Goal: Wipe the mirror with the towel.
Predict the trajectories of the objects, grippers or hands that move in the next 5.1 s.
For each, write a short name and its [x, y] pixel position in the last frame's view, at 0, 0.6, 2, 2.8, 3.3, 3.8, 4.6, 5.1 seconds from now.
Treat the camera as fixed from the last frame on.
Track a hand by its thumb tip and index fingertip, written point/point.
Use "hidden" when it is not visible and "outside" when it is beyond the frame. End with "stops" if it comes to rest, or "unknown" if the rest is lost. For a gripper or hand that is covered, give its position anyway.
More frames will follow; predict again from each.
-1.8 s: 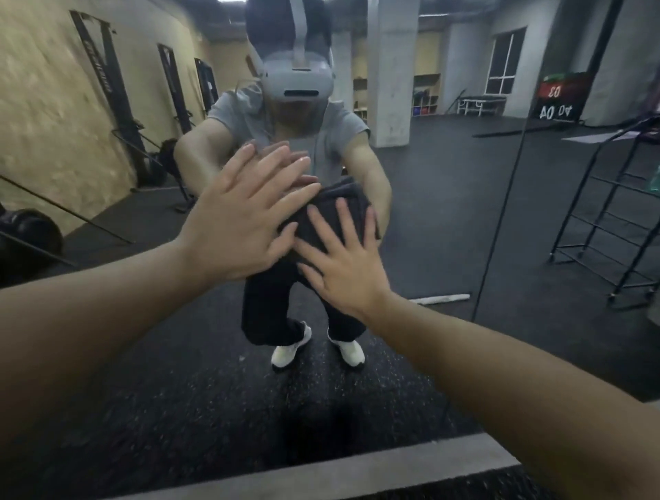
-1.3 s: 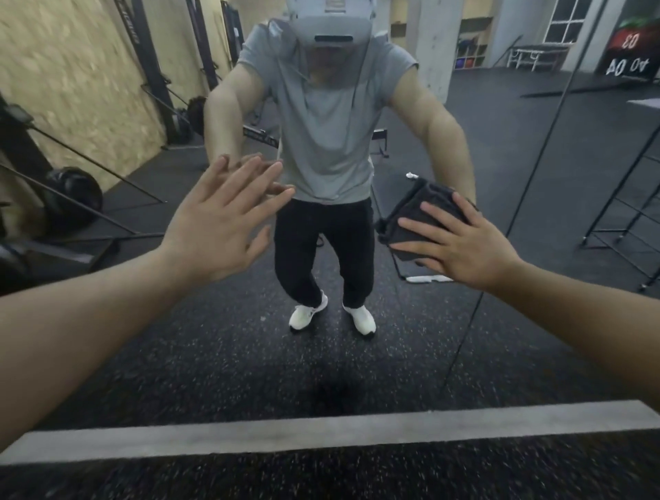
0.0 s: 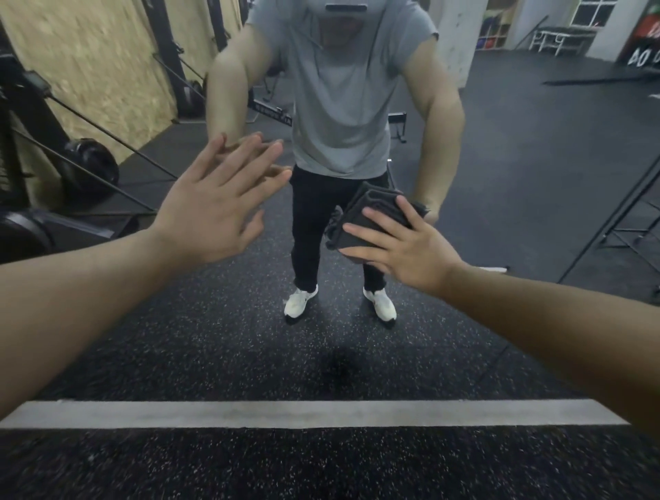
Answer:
dark folded towel: [375, 222] [300, 123] [541, 39] [489, 119] outside [527, 10] outside outside
left hand: [260, 203]/[280, 160] [210, 143]/[229, 83] [360, 5]/outside outside outside outside outside outside
right hand: [372, 253]/[342, 236] [292, 169]/[260, 137] [486, 91]/[490, 36] [452, 151]/[455, 111] [643, 50]/outside [477, 63]/[484, 0] outside outside

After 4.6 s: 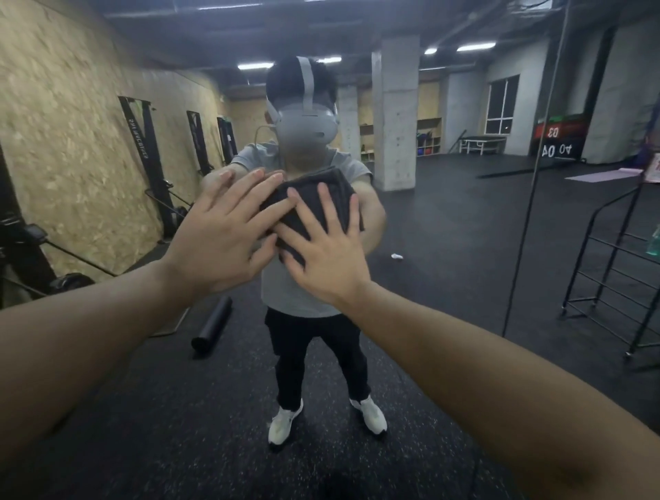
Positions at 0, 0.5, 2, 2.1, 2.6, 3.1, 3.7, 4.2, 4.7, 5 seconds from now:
dark folded towel: [318, 211] [499, 179] [282, 188] [265, 159] [224, 234] [186, 107] [184, 98] [282, 54] [208, 83] [398, 71]
left hand: [273, 228]/[284, 188] [374, 194]/[388, 156] [134, 199]/[151, 161] [134, 201]/[152, 159] [142, 207]/[154, 159] [100, 163]/[112, 104] [101, 86]/[117, 41] [108, 85]/[121, 35] [138, 74]/[156, 31] [252, 61]/[268, 22]
right hand: [284, 246]/[274, 213] [453, 198]/[475, 157] [266, 225]/[251, 189] [246, 195]/[231, 154] [221, 266]/[191, 248] [178, 144]/[150, 106] [161, 144]/[131, 99] [246, 65]/outside [184, 127]/[163, 93] [372, 93]/[365, 45]

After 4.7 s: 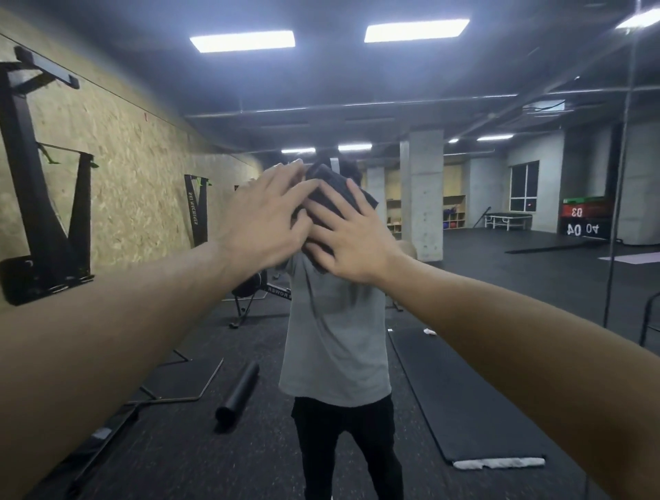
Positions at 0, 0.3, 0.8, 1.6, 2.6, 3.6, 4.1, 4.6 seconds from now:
dark folded towel: [334, 206] [483, 201] [553, 179] [413, 155] [524, 122] [320, 100] [494, 95] [553, 75]
left hand: [303, 209]/[313, 178] [380, 199]/[389, 170] [448, 192]/[451, 162] [304, 177]/[313, 141] [378, 130]/[383, 102] [282, 122]/[281, 90] [369, 113]/[370, 83] [380, 115]/[387, 91]
right hand: [312, 237]/[300, 212] [460, 215]/[455, 182] [521, 181]/[536, 143] [382, 161]/[389, 119] [498, 124]/[509, 85] [290, 125]/[282, 88] [460, 101]/[467, 60] [533, 52]/[573, 15]

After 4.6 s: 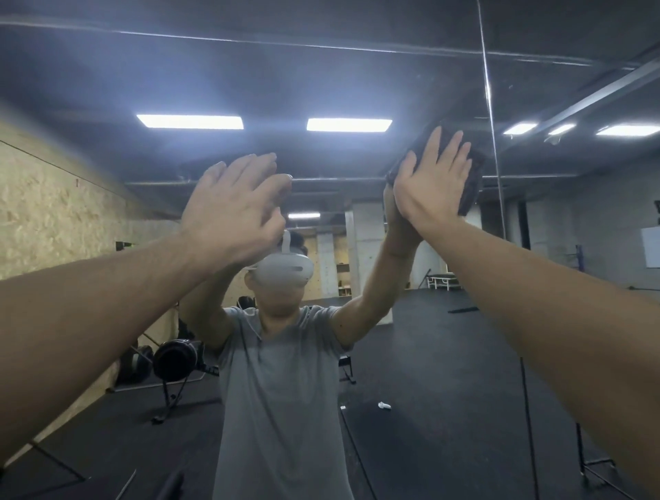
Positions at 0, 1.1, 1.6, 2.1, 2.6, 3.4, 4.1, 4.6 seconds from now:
dark folded towel: [435, 177] [318, 148] [449, 129] [279, 110] [392, 109] [327, 98] [188, 159] [303, 177]
left hand: [272, 210]/[281, 185] [216, 169]/[213, 160] [291, 155]/[287, 147] [211, 135]/[208, 111] [285, 132]/[284, 110] [217, 138]/[213, 116] [51, 177]/[53, 162] [125, 213]/[128, 190]
right hand: [415, 158]/[442, 132] [283, 157]/[282, 119] [429, 116]/[445, 86] [242, 111]/[240, 71] [359, 105]/[363, 70] [292, 96]/[301, 55] [151, 175]/[146, 138] [267, 180]/[272, 137]

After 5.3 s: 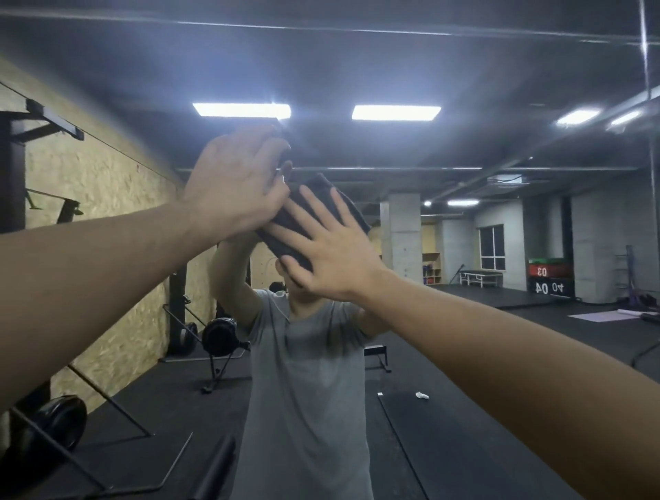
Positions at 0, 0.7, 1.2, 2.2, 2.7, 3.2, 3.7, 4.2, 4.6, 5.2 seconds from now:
dark folded towel: [313, 225] [342, 78] [228, 67] [299, 95] [75, 71] [228, 77] [251, 90] [19, 82] [149, 71] [58, 70]
left hand: [283, 167]/[277, 156] [212, 136]/[221, 111] [179, 122]/[182, 104] [147, 132]/[156, 103] [11, 124]/[18, 97] [14, 110]/[24, 114] [27, 123]/[46, 116] outside outside outside
right hand: [288, 255]/[269, 220] [310, 73]/[328, 34] [191, 66]/[188, 29] [264, 89]/[274, 49] [30, 77]/[27, 37] [189, 78]/[198, 40] [214, 76]/[230, 36] outside [102, 72]/[111, 32] [2, 68]/[14, 22]

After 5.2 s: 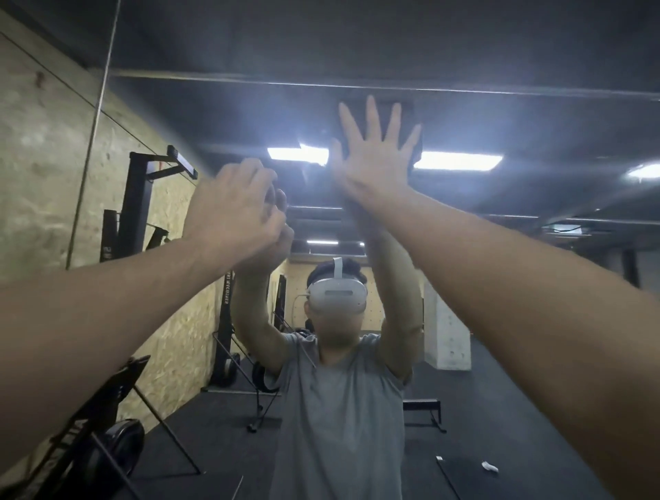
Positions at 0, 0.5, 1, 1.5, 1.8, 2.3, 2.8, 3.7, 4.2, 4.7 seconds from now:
dark folded towel: [375, 142] [335, 258] [401, 203] [399, 319] [479, 238] [445, 264] [532, 317] [299, 320] [405, 340] [369, 347]
left hand: [272, 208]/[268, 187] [277, 257]/[272, 243] [301, 273]/[282, 230] [342, 322]/[342, 289] [369, 313]/[372, 277] [355, 316]/[354, 274] [441, 357]/[429, 316] [224, 343]/[223, 288] [236, 339]/[225, 288] [239, 338]/[228, 289]
right hand: [339, 141]/[348, 104] [301, 287]/[284, 253] [366, 215]/[351, 183] [382, 358]/[356, 329] [445, 250]/[432, 215] [407, 273]/[399, 233] [499, 337]/[486, 297] [259, 336]/[268, 292] [376, 350]/[375, 307] [331, 343]/[347, 301]

